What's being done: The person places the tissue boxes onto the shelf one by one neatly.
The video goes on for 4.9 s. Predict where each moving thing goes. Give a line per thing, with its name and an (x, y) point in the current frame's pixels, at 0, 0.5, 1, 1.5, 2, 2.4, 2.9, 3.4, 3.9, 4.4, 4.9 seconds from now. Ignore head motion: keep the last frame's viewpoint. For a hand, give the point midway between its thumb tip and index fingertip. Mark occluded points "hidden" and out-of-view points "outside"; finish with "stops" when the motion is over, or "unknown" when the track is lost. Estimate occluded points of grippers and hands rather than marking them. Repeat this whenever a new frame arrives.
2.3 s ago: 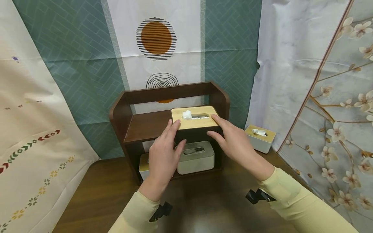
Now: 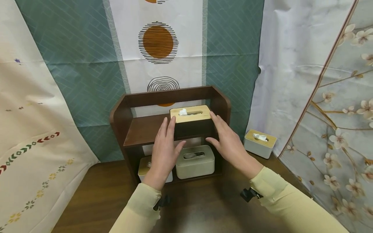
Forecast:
left hand: (179, 130) (195, 147) (217, 161) unknown
right hand: (207, 126) (220, 144) (234, 156) (248, 164) (257, 166) (262, 165) (266, 163) (268, 161) (268, 159) (263, 154) (261, 150)

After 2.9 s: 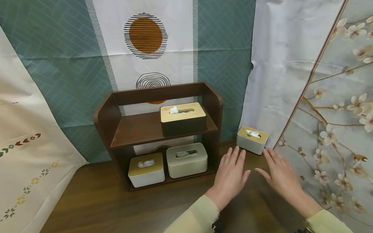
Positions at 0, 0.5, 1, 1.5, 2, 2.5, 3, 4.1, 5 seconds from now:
light gray tissue box with wooden lid: (252, 140) (252, 140) (252, 140) (252, 140) (252, 140) (252, 140) (253, 139) (252, 143) (249, 154)
left hand: (246, 161) (245, 154) (243, 151) (241, 150) (240, 150) (238, 152) (237, 152) stops
right hand: (259, 160) (260, 158) (260, 156) (256, 151) (253, 147) (252, 146) (252, 147) (253, 150) (252, 163)

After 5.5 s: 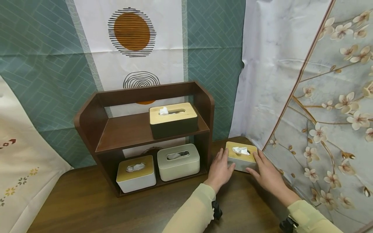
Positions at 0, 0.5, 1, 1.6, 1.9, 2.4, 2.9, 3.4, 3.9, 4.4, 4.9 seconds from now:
light gray tissue box with wooden lid: (241, 156) (242, 157) (243, 159) (240, 166) (235, 168) (222, 174) (200, 179) (178, 179) (151, 175) (130, 164) (119, 148)
left hand: (230, 157) (230, 158) (231, 159) (227, 165) (222, 170) (208, 178) (183, 186) (160, 189) (127, 186) (103, 177) (93, 159)
right hand: (248, 159) (248, 160) (251, 161) (249, 167) (245, 170) (232, 175) (210, 180) (189, 179) (164, 174) (145, 161) (133, 145)

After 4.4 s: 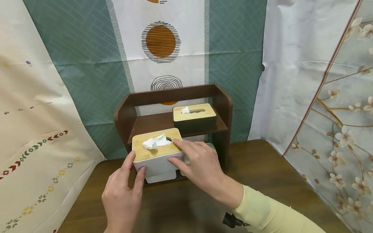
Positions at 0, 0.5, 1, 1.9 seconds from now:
light gray tissue box with wooden lid: (159, 151) (150, 139) (147, 128) (148, 124)
left hand: (137, 161) (129, 147) (127, 133) (130, 124)
right hand: (170, 151) (160, 137) (155, 125) (159, 122)

